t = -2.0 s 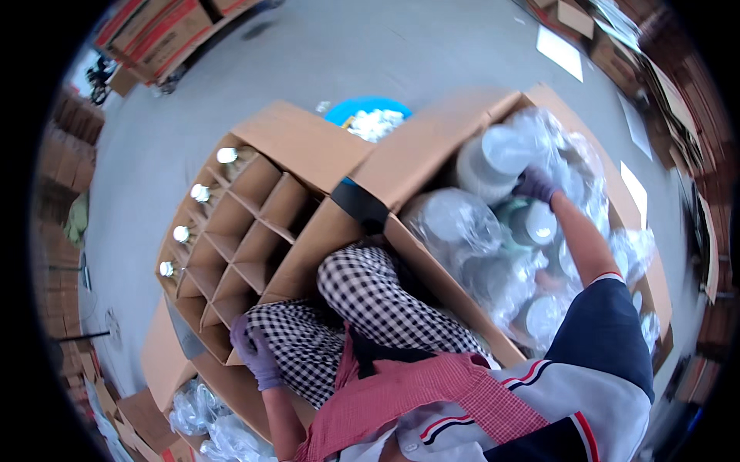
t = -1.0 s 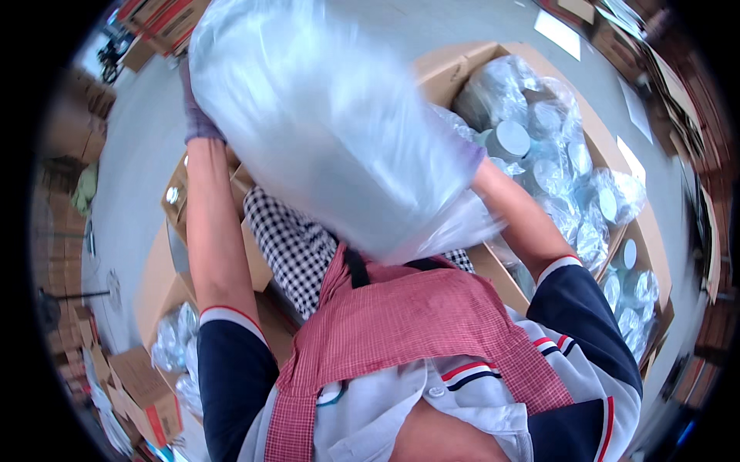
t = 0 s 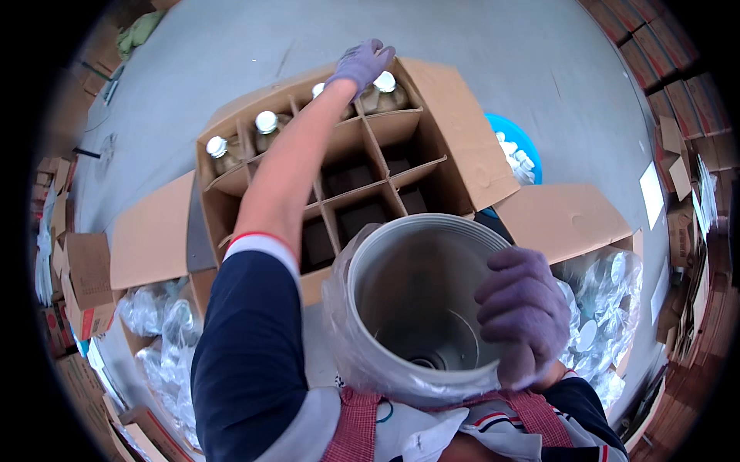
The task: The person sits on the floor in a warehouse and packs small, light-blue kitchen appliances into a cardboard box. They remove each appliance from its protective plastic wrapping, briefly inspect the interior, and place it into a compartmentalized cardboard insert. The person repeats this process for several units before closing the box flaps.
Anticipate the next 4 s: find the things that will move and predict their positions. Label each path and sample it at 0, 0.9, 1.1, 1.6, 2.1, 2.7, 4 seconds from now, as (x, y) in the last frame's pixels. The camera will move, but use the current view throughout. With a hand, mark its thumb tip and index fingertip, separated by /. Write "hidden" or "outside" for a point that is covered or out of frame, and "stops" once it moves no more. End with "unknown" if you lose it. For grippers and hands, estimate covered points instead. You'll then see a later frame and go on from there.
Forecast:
white thermos shell in plastic bag: (419, 310) (491, 449) outside (458, 352) (431, 322) (408, 328) (458, 319)
silver glass thermos liner: (385, 95) (462, 147) (363, 246) hidden hidden hidden (371, 285)
right hand: (484, 354)/(491, 327) (619, 138)/(529, 64) (520, 330)/(507, 226) (558, 249)/(557, 249) (512, 264)/(510, 263) (497, 269)/(499, 259) (501, 263)/(502, 251)

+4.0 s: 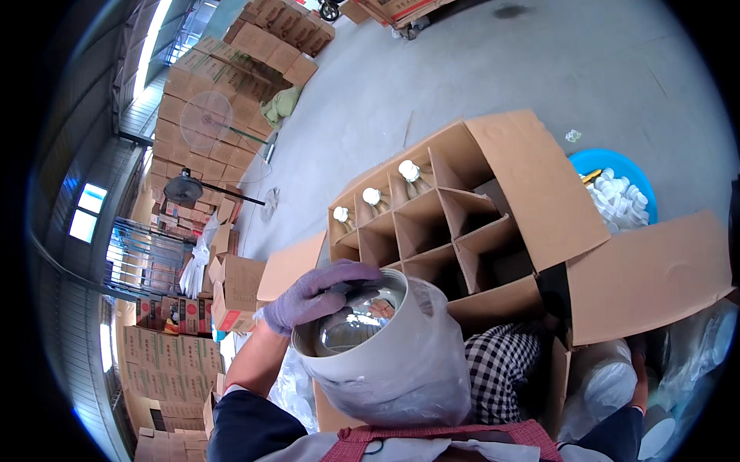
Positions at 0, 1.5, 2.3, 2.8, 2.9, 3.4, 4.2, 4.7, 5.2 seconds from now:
white thermos shell in plastic bag: (387, 358) (320, 426) (299, 406) (308, 399) (305, 399) (317, 393) (334, 418) (349, 403) (364, 412)
silver glass thermos liner: (358, 320) (309, 371) hidden hidden hidden hidden hidden hidden hidden
grey round thermos base: hidden (538, 182) (324, 336) (338, 316) (337, 314) (350, 320) (360, 355) (380, 337) (360, 331)
left hand: (340, 304)/(373, 279) (332, 313)/(205, 285) (259, 360)/(298, 296) (265, 339)/(299, 284) (273, 335)/(302, 277) (287, 358)/(314, 303) (281, 320)/(339, 323) (317, 343)/(338, 320) (299, 314)/(335, 300)
right hand: (624, 325)/(629, 310) (497, 238)/(490, 58) (387, 243)/(380, 252) (399, 238)/(420, 241) (389, 238)/(411, 244) (408, 241)/(388, 220) (418, 337)/(434, 334) (427, 254)/(408, 291) (353, 302)/(386, 287)

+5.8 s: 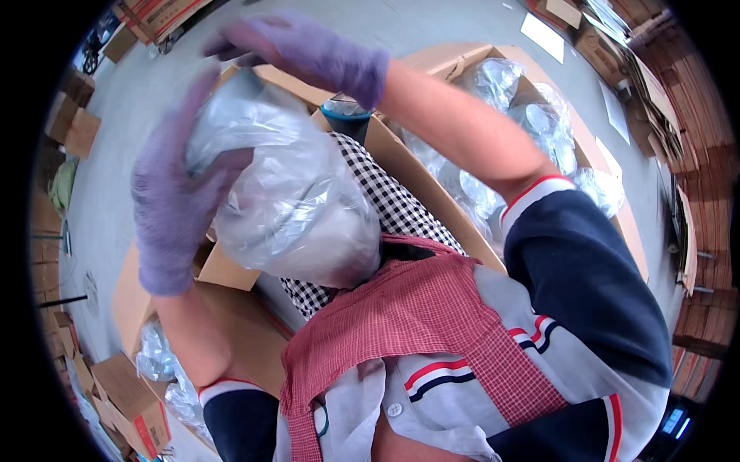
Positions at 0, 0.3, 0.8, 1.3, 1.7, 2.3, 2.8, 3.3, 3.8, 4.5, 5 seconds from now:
white thermos shell in plastic bag: (289, 191) (293, 206) (534, 132) (457, 101) stops
grey thermos in loose plastic bag: (491, 83) (491, 83) (491, 83) (491, 83) (491, 83) (515, 86) (511, 82) (491, 111) (519, 126) stops
grey and white bagged thermos: (428, 134) (428, 134) (428, 134) (428, 134) (428, 134) (428, 134) (428, 134) (428, 134) (428, 134) (415, 146) (393, 133)
left hand: (214, 129)/(199, 86) (158, 159)/(167, 158) (415, 121)/(408, 104) (418, 146)/(418, 116) (417, 147)/(417, 119) (397, 138)/(400, 116) (359, 144)/(361, 129) (371, 159)/(367, 145) (379, 143)/(374, 122) (427, 174)/(434, 173) (408, 174)/(406, 172)
right hand: (230, 61)/(223, 53) (371, 211)/(353, 188) (521, 177)/(520, 166) (437, 144)/(437, 142) (468, 119)/(473, 128) (538, 98)/(537, 97) (502, 95)/(510, 98) (445, 126)/(438, 129) (452, 136)/(454, 143) (463, 201)/(475, 170) (460, 201)/(474, 173)

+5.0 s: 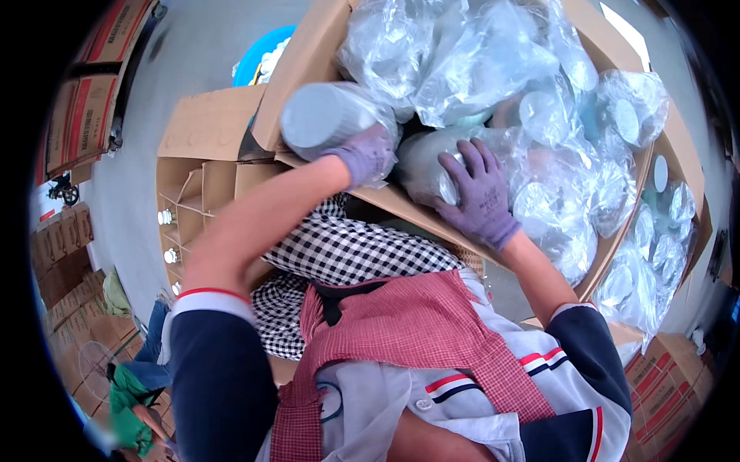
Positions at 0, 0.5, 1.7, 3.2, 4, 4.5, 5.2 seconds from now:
grey and white bagged thermos: (338, 125) (255, 153) (236, 327) (229, 202) (224, 220) (230, 237) (237, 215)
left hand: (377, 165)/(375, 161) (137, 203)/(121, 165) (226, 335)/(201, 320) (326, 430)/(331, 435) (380, 398)/(374, 399) (370, 397)/(361, 400) (263, 385)/(257, 397)
right hand: (440, 198)/(446, 156) (534, 196)/(556, 163) (430, 183)/(426, 172) (212, 189)/(203, 168) (217, 205)/(203, 188) (222, 222)/(206, 204) (239, 191)/(213, 179)

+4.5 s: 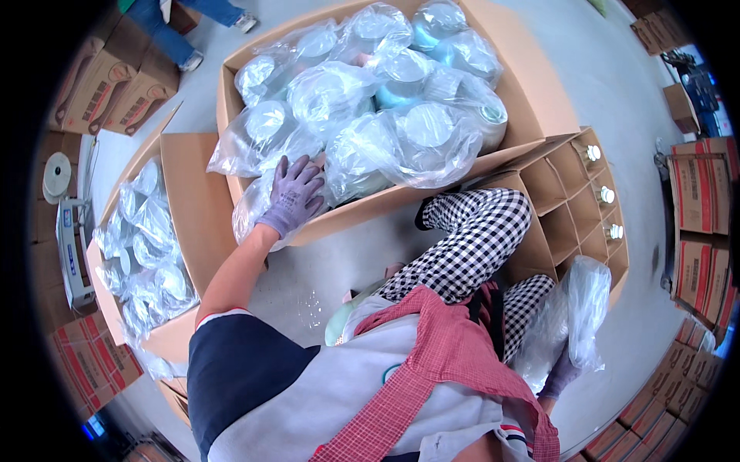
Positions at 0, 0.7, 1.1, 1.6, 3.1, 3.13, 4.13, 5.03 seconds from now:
grey and white bagged thermos: (564, 323) (560, 325) (563, 332) (560, 342) (502, 403) (510, 400) hidden hidden
light-blue thermos shell in plastic bag: (402, 79) (402, 79) (402, 79) (402, 79) (402, 79) (402, 79) (402, 79) (376, 80)
left hand: (317, 200)/(320, 183) (455, 94)/(449, 59) (495, 134)/(498, 108) (502, 140)/(512, 134) (516, 287)/(525, 280) (516, 287)/(524, 281) (462, 105)/(462, 89) (402, 96)/(404, 93)
right hand: (571, 340)/(584, 336) (563, 348)/(580, 344) (567, 352)/(581, 349) (550, 379)/(568, 375) (487, 411)/(489, 414) (487, 412)/(488, 414) (517, 394)/(534, 397) (539, 393)/(551, 388)

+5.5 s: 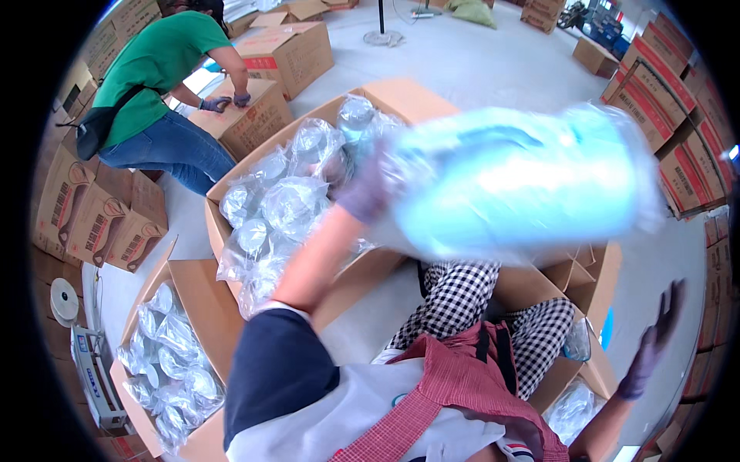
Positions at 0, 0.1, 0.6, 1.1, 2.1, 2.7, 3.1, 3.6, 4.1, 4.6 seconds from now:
light-blue thermos shell in plastic bag: (515, 185) (590, 278) (566, 320) (560, 305) (546, 293) (542, 286) (542, 286) (542, 286) (534, 293) (538, 293)
grey round thermos base: (634, 167) (710, 251) (631, 270) (616, 264) (614, 227) (577, 233) (566, 245) stops
silver glass thermos liner: (579, 209) (579, 209) (579, 209) (579, 209) (579, 209) (575, 213) (581, 209) (668, 192) (610, 251) (607, 248)
left hand: (431, 155)/(437, 128) (503, 203)/(515, 179) (519, 304)/(528, 279) (602, 217)/(610, 189) (610, 202)/(616, 201) (569, 214)/(573, 198) (578, 210)/(583, 192) (648, 201)/(666, 169) (588, 258)/(607, 248) (596, 246)/(610, 240)
right hand: (645, 327)/(674, 293) (674, 328)/(696, 288) (648, 279)/(638, 269) (642, 251)/(614, 247) (631, 234)/(611, 221) (599, 242)/(588, 236) (590, 258)/(586, 256) (657, 221)/(640, 192) (622, 252)/(612, 230) (551, 243)/(560, 230)

